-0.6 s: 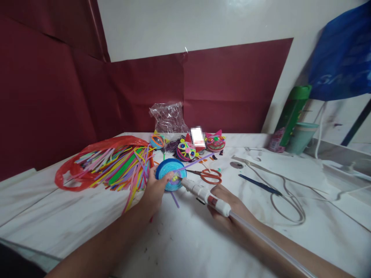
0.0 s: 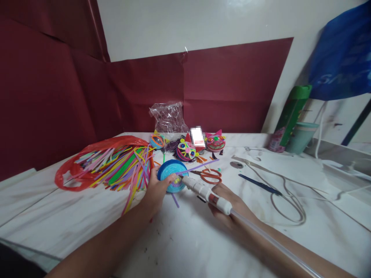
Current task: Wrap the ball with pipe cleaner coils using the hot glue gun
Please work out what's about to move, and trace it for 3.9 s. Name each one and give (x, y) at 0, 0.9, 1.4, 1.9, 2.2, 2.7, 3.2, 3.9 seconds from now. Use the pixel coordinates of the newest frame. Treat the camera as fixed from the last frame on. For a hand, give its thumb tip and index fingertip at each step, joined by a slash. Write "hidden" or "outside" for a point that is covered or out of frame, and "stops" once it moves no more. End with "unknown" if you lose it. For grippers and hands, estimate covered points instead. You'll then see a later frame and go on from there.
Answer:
blue pipe cleaner ball with purple strand: (173, 175) (171, 173) (170, 173) (170, 172) (174, 174) (175, 175) (179, 176) (181, 176)
white hot glue gun: (208, 195) (206, 196) (204, 199) (205, 198) (209, 207) stops
left hand: (174, 173)/(163, 165) (171, 170)/(162, 165) (171, 170)/(161, 165) (168, 168)/(163, 164) (172, 172)/(167, 166) (174, 174)/(164, 165) (179, 177)/(167, 165) (183, 179)/(169, 166)
right hand: (211, 200)/(210, 206) (210, 200)/(210, 208) (208, 200)/(209, 209) (216, 203)/(209, 202) (218, 204)/(210, 199) (192, 177)/(189, 180) (191, 182)/(191, 187) (194, 181)/(194, 183)

